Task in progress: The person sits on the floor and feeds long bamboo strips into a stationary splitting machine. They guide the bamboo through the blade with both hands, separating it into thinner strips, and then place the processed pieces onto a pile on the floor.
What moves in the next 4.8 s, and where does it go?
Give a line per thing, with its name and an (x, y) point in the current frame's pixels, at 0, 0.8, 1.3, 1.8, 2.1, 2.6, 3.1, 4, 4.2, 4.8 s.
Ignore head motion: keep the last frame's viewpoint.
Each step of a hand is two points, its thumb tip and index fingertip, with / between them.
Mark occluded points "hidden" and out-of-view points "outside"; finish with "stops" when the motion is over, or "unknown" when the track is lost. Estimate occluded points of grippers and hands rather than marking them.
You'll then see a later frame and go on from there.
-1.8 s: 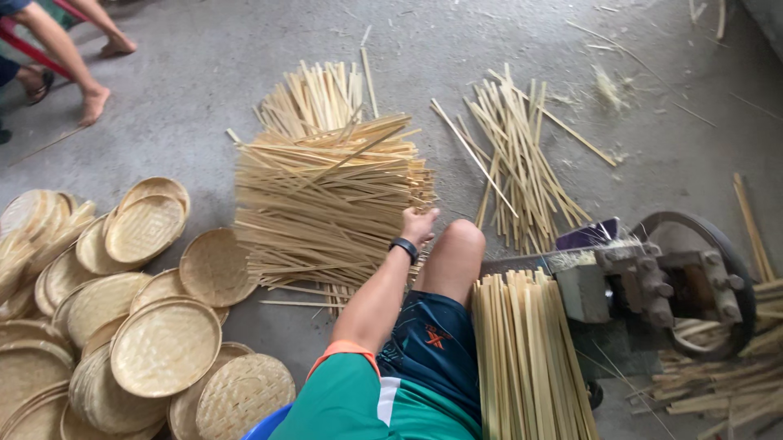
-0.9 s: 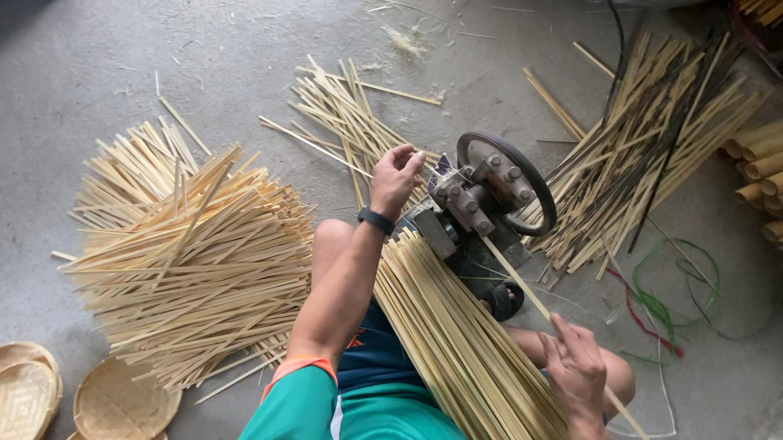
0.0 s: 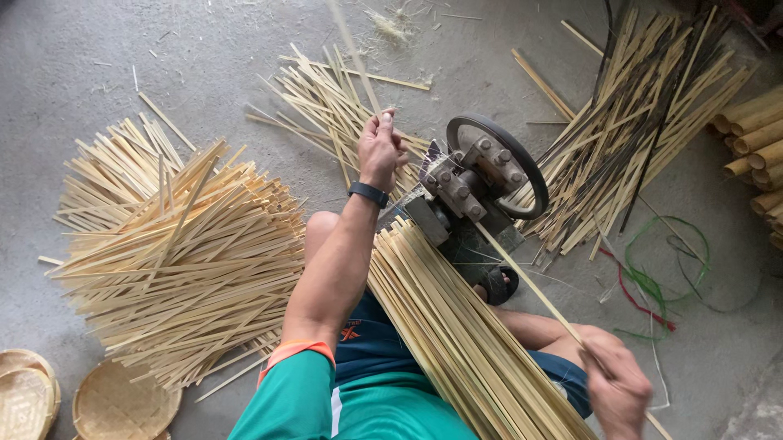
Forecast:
bunch of thin split bamboo strips: (357, 64) (371, 76) (374, 91) (384, 94) (366, 84) (383, 69) (329, 75) (347, 92) (358, 93) (391, 68)
long bamboo strip: (570, 330) (355, 71) hidden hidden hidden hidden hidden hidden hidden hidden
long bamboo strip: hidden (555, 347) (543, 299) (372, 96) hidden hidden hidden hidden hidden hidden
long bamboo strip: hidden hidden hidden hidden (578, 357) (551, 331) (526, 283) hidden hidden hidden
long bamboo strip: hidden hidden hidden hidden hidden hidden hidden (569, 354) (578, 336) (435, 184)
left hand: (388, 117)/(396, 113) (395, 112)/(405, 120) (402, 118)/(405, 128) (407, 117)/(413, 127) (395, 110)/(404, 119) (395, 93)/(406, 99) (362, 117)/(366, 124) (362, 103)/(378, 116) (378, 113)/(383, 130) (408, 123)/(415, 133)
right hand: (583, 351)/(588, 338) (571, 360)/(572, 350) (541, 327)/(552, 309) (526, 344)/(524, 341) (578, 376)/(578, 372) (560, 344)/(557, 356) (529, 296)/(533, 298) (590, 368)/(590, 357) (604, 369)/(606, 358) (524, 348)/(529, 342)

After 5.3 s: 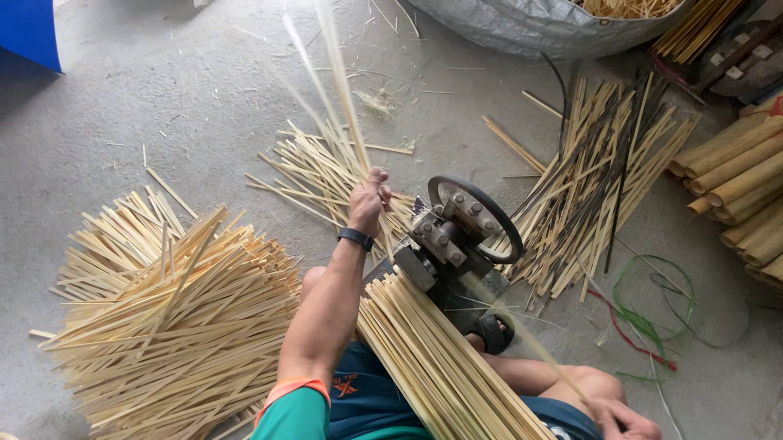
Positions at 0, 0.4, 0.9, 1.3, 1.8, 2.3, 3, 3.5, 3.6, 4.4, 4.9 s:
bunch of thin split bamboo strips: (352, 128) (365, 133) (378, 137) (339, 134) (370, 133) (369, 136) (356, 148) (380, 145) (381, 145) (347, 147) (376, 145)
long bamboo strip: (557, 367) (544, 347) (330, 120) hidden hidden hidden hidden hidden hidden hidden hidden
long bamboo strip: hidden hidden hidden (571, 375) (520, 321) (295, 112) hidden hidden hidden hidden hidden
long bamboo strip: hidden hidden hidden hidden hidden hidden (567, 374) (497, 305) (426, 234) hidden hidden
long bamboo strip: hidden hidden hidden hidden hidden hidden hidden hidden hidden (564, 379) (386, 181)
left hand: (375, 169)/(387, 178) (390, 178)/(392, 185) (397, 179)/(406, 197) (367, 166)/(377, 175) (395, 177)/(396, 186) (388, 174)/(390, 182) (383, 175)/(383, 183) (400, 182)/(406, 195) (397, 181)/(402, 195) (371, 173)/(374, 184) (397, 179)/(399, 181)
right hand: (589, 397)/(588, 393) (548, 355)/(548, 347) (516, 392)/(514, 388) (593, 402)/(593, 394) (544, 362)/(552, 344) (539, 389)/(536, 384) (608, 416)/(604, 405) (546, 375)/(555, 359) (530, 387)/(531, 375) (563, 373)/(560, 365) (522, 392)/(522, 383)

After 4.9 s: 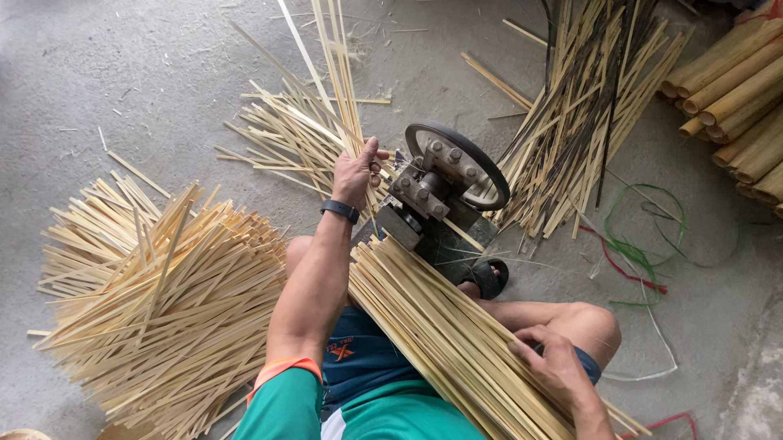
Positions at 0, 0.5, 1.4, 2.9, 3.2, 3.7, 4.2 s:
bunch of thin split bamboo strips: (345, 104) (309, 107) (334, 103) (325, 100) (300, 106) (331, 113) (333, 98)
long bamboo strip: hidden (573, 323) (268, 71) hidden hidden hidden hidden
long bamboo strip: hidden (512, 327) (565, 347) hidden hidden hidden hidden
long bamboo strip: hidden hidden hidden (564, 353) (576, 327) (406, 189) (281, 76)
left hand: (372, 140)/(375, 141) (338, 126)/(345, 140) (357, 135)/(362, 146) (355, 135)/(358, 144) (334, 132)/(340, 148) (376, 149)/(360, 156) (371, 137)/(362, 140)
right hand: (519, 341)/(519, 332) (600, 351)/(598, 342) (568, 350)/(566, 344) (570, 351)/(567, 347) (586, 338)/(588, 329) (547, 319)/(550, 310) (528, 339)/(528, 329)

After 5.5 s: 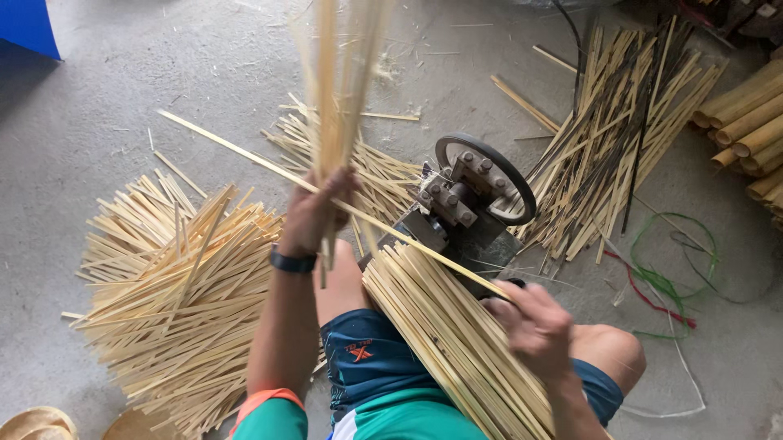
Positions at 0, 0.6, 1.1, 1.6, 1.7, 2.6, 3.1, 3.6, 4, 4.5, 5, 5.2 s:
bunch of thin split bamboo strips: (335, 128) (314, 141) (289, 136) (344, 131) (356, 131) (336, 113) (362, 127) (381, 126) (365, 116) (354, 126) (376, 129) (377, 132)
long bamboo strip: (349, 209) (400, 243) (588, 337) (543, 298) (533, 287) hidden hidden hidden hidden hidden hidden hidden
long bamboo strip: hidden hidden hidden hidden hidden (581, 365) (588, 339) (396, 148) hidden hidden hidden hidden
long bamboo strip: hidden hidden hidden hidden hidden hidden hidden hidden (592, 379) (609, 363) (419, 183) (350, 112)
left hand: (341, 176)/(351, 173) (359, 209)/(346, 178) (330, 182)/(319, 171) (380, 173)/(366, 165) (392, 166)/(379, 163) (358, 139)/(360, 145) (391, 169)/(384, 165) (404, 155)/(405, 155) (383, 148)/(388, 156) (383, 156)/(381, 158) (405, 159)/(401, 156) (404, 157)/(403, 155)
right hand: (501, 296)/(497, 283) (530, 332)/(531, 323) (642, 385)/(643, 380) (590, 342)/(592, 336) (578, 340)/(581, 333) (591, 368)/(588, 361) (589, 335)/(585, 331) (540, 353)/(536, 347) (576, 372)/(574, 362) (593, 346)/(586, 344) (544, 343)/(546, 336) (546, 371)/(543, 365)

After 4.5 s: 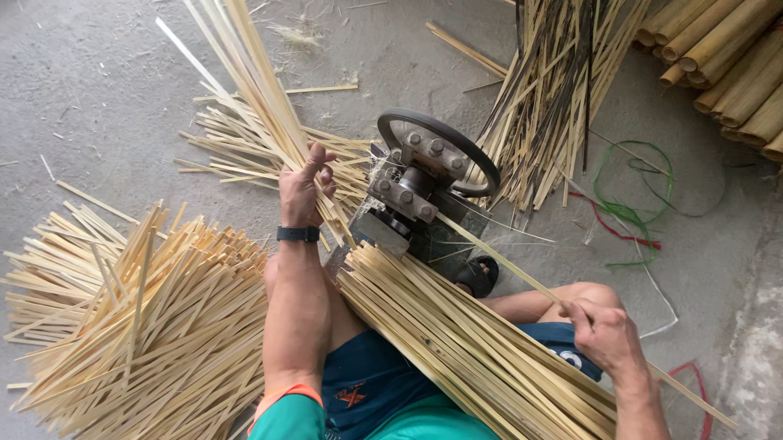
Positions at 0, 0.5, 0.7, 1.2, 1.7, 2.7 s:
bunch of thin split bamboo strips: (275, 116) (301, 116) (304, 119) (266, 111) (285, 109) (260, 100)
long bamboo strip: (581, 315) (363, 169) (266, 101) hidden hidden hidden
long bamboo strip: hidden hidden hidden (578, 312) (512, 265) hidden
long bamboo strip: hidden hidden hidden hidden (527, 331) (589, 316)
left hand: (316, 147)/(316, 147) (342, 146)/(338, 141) (340, 143)/(339, 140) (306, 131)/(310, 141) (333, 143)/(323, 140) (310, 136)/(311, 137)
right hand: (564, 302)/(558, 301) (518, 309)/(519, 300) (523, 334)/(520, 328) (575, 308)/(572, 302) (537, 292)/(540, 276) (593, 322)/(602, 317)

